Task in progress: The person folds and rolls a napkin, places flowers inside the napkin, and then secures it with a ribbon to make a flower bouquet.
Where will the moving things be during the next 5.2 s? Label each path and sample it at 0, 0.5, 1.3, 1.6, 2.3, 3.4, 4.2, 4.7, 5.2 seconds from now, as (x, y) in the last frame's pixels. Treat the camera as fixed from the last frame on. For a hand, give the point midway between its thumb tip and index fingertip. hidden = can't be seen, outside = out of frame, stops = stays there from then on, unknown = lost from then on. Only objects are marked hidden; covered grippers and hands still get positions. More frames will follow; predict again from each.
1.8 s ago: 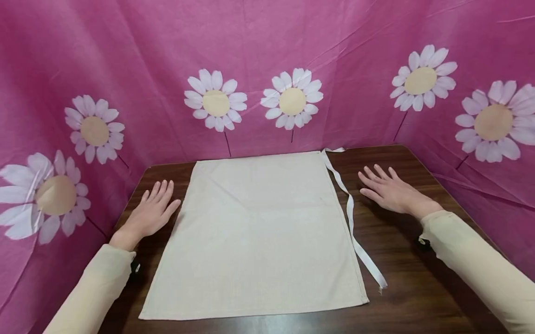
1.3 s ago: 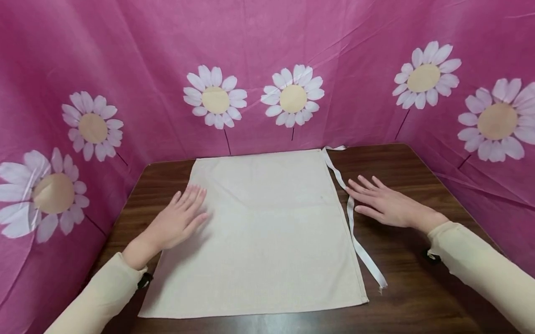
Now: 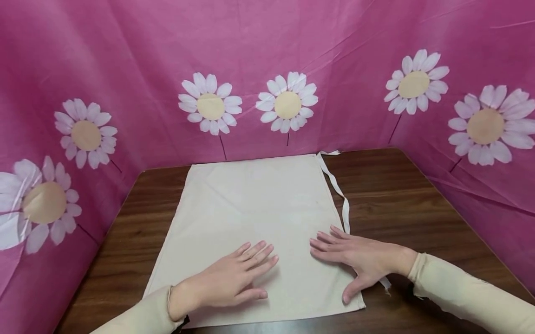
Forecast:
cream cloth napkin: (253, 231) (253, 231) (253, 230) (252, 229) (250, 229) (244, 227) (240, 222) (238, 229) (235, 224)
left hand: (277, 280) (283, 301) unknown
right hand: (335, 279) (335, 294) (328, 277) (331, 262) (331, 237) (308, 215) (299, 211) (295, 200) (303, 191)

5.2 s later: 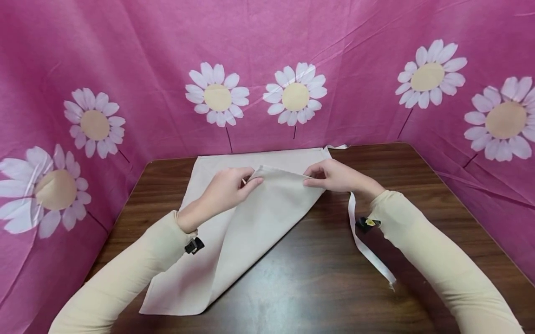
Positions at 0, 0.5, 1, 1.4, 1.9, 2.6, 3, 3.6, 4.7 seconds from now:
cream cloth napkin: (240, 217) (235, 213) (232, 209) (228, 207) (227, 205) (226, 199) stops
left hand: (257, 185) (235, 169) (221, 170) (218, 173) (209, 174) (200, 166) stops
right hand: (310, 185) (309, 170) (309, 167) (309, 165) (301, 161) (300, 151) (304, 149) (312, 147) (321, 147)

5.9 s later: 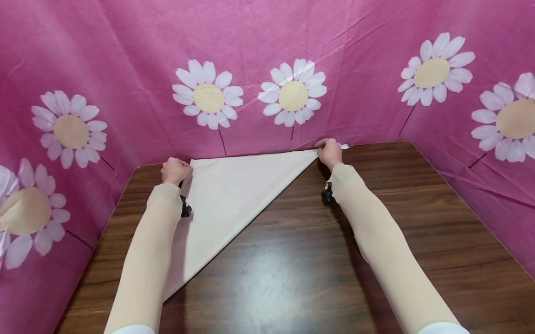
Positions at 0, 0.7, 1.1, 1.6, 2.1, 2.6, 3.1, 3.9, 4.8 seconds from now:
left hand: (192, 169) (188, 172) (192, 168) (192, 173) (187, 173) (206, 163) (216, 211) (215, 236) unknown
right hand: (325, 147) (327, 147) (323, 148) (322, 149) (322, 147) (298, 154) (251, 192) (230, 213) (231, 220)

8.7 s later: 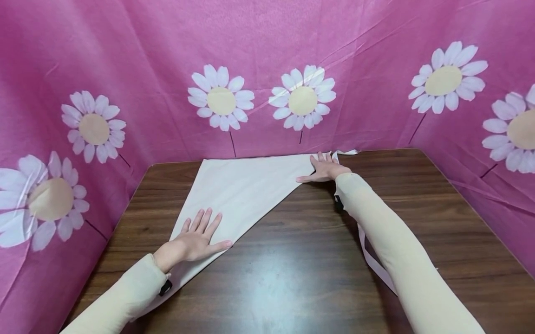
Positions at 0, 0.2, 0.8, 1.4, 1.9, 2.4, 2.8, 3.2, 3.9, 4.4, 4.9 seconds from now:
right hand: (310, 166) (311, 167) (309, 167) (261, 200) (248, 211) stops

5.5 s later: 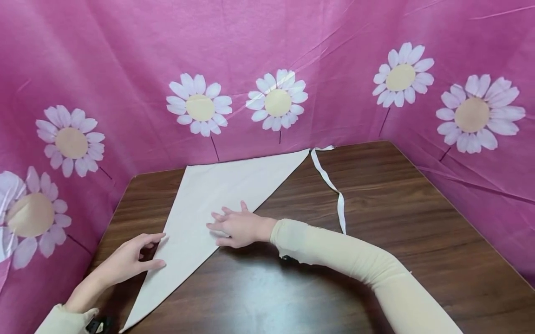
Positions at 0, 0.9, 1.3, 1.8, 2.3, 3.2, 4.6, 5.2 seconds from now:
left hand: (167, 251) (161, 247) (162, 248) (163, 247) (158, 256) (150, 285) (152, 277) (156, 280)
right hand: (215, 237) (200, 275) (194, 284) (194, 284) (193, 279) (192, 283) (156, 276) (158, 275)

